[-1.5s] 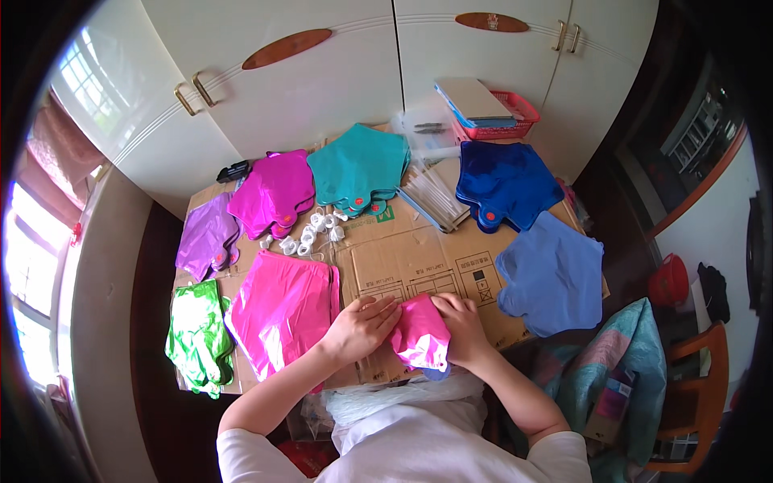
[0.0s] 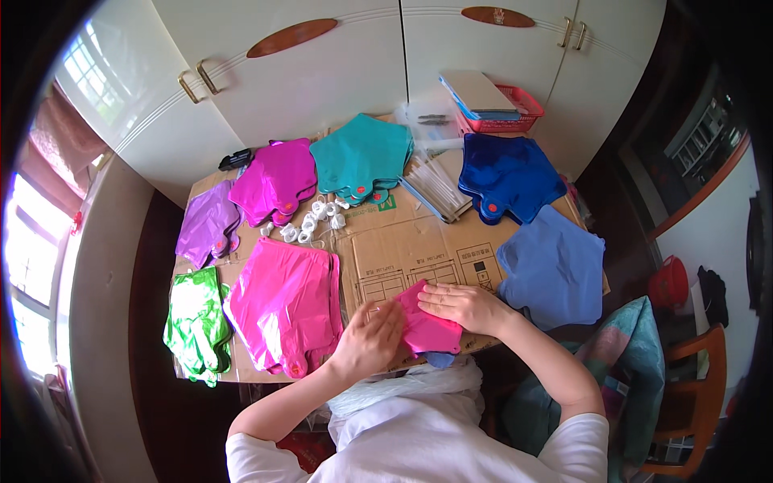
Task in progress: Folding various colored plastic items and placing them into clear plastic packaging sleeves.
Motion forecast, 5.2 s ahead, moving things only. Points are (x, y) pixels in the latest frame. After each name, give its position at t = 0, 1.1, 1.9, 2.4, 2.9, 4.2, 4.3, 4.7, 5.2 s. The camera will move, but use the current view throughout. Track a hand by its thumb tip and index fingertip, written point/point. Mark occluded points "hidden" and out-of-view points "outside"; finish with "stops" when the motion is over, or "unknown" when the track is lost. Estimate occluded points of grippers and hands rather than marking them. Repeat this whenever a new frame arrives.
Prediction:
folded pink and blue foil balloon bundle: (426, 322) (426, 342) (416, 296) (416, 304) (412, 314) (406, 306) (407, 307) (408, 324) (439, 358)
left hand: (394, 337)/(401, 313) (408, 369)/(412, 349) (387, 289)/(387, 291) (383, 293)/(384, 287) (385, 313)/(387, 310) (404, 224)/(412, 212) (406, 221)/(414, 211) (385, 249)/(392, 237) (394, 368)/(391, 349)
right hand: (442, 311)/(423, 303) (452, 354)/(436, 335) (427, 271)/(426, 268) (428, 271)/(426, 265) (422, 291)/(412, 272) (407, 320)/(412, 291) (407, 321)/(410, 292) (402, 360)/(412, 305) (454, 358)/(440, 341)

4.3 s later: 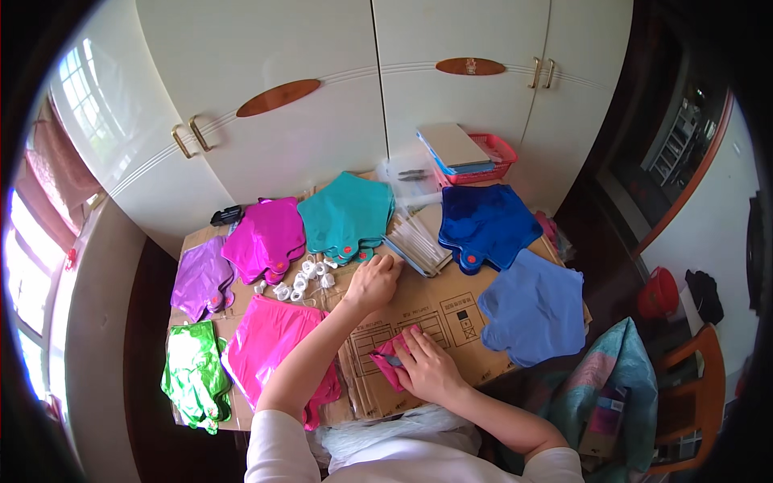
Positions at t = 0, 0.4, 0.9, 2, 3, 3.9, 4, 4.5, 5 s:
folded pink and blue foil balloon bundle: (397, 356) (400, 372) (431, 401) (444, 353) stops
backing card with blue header: hidden hidden hidden hidden hidden hidden (402, 252) (403, 267) (401, 268)
left hand: (392, 276)/(399, 266) (374, 303)/(380, 292) (389, 413)/(385, 395) (379, 314)/(388, 289) (409, 277)/(412, 270) (404, 278)/(406, 276) (401, 279)/(404, 276) (385, 281)/(388, 280) (389, 286)/(392, 276)
right hand: (398, 369)/(400, 343) (396, 405)/(402, 355) (445, 399)/(430, 386) (442, 354)/(436, 349) (437, 359)/(431, 351) stops

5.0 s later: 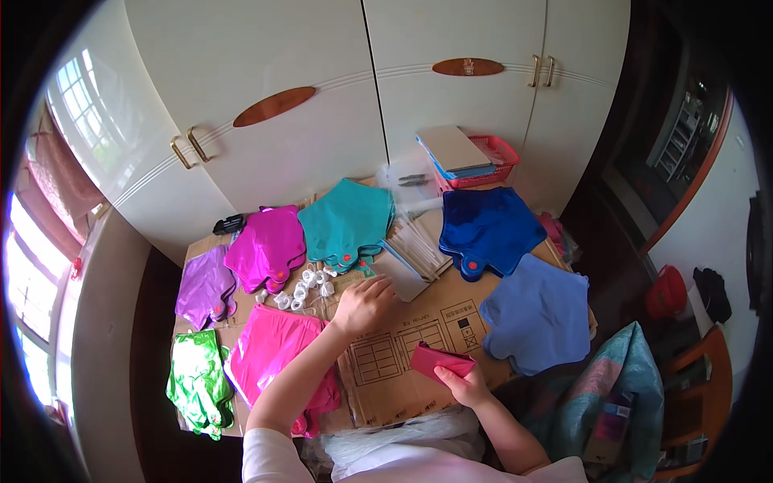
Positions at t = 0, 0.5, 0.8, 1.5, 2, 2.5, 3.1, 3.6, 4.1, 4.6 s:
folded pink and blue foil balloon bundle: (441, 363) (441, 363) (440, 363) (441, 363) (442, 363) (408, 355) (418, 362) (410, 342) (387, 335) (390, 344)
left hand: (388, 294)/(391, 285) (406, 295)/(401, 292) (405, 298)/(401, 284) (390, 296)/(392, 286) (394, 299)/(398, 291) (368, 280)/(361, 278) (388, 280)/(384, 285) (386, 274)/(387, 281) (390, 282)/(392, 280) (390, 287)/(392, 280)
right hand: (436, 368)/(430, 362) (437, 369)/(430, 361) (436, 369)/(430, 361) (436, 369)/(430, 361) (437, 369)/(430, 361) (412, 365)/(410, 359) (415, 370)/(410, 367) (412, 349)/(409, 347) (395, 342)/(394, 338) (397, 349)/(397, 344)

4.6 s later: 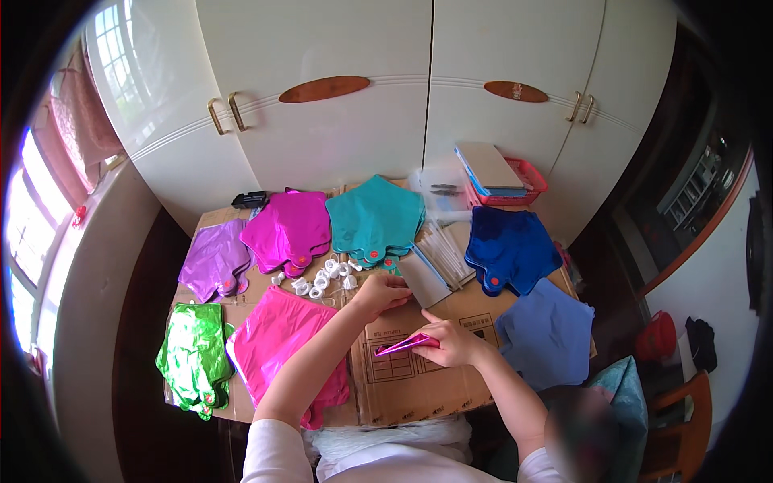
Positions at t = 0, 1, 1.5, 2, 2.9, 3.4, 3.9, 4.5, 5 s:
folded pink and blue foil balloon bundle: (408, 345) (424, 307) (397, 354) (396, 356) (403, 356) (402, 355) (397, 364) stops
backing card with blue header: (422, 281) (379, 310) (399, 352) (402, 351) (406, 352) (405, 353) (394, 360) stops
small white ribbon roll: (350, 283) (350, 283) (350, 283) (350, 283) (350, 283) (350, 283) (351, 282) (391, 332) (396, 345)
left hand: (410, 289)/(412, 283) (356, 309)/(357, 315) (369, 367)/(374, 366) (376, 403)/(377, 371) (378, 407)/(384, 372) (371, 374)/(385, 369) (402, 405)/(410, 384) stops
right hand: (413, 351)/(414, 346) (425, 308)/(418, 303) (400, 353)/(405, 333) (393, 357)/(409, 331) (407, 359)/(402, 330) (414, 379)/(399, 330) (350, 284)/(359, 278) (406, 340)/(406, 327) (400, 352)/(392, 338)

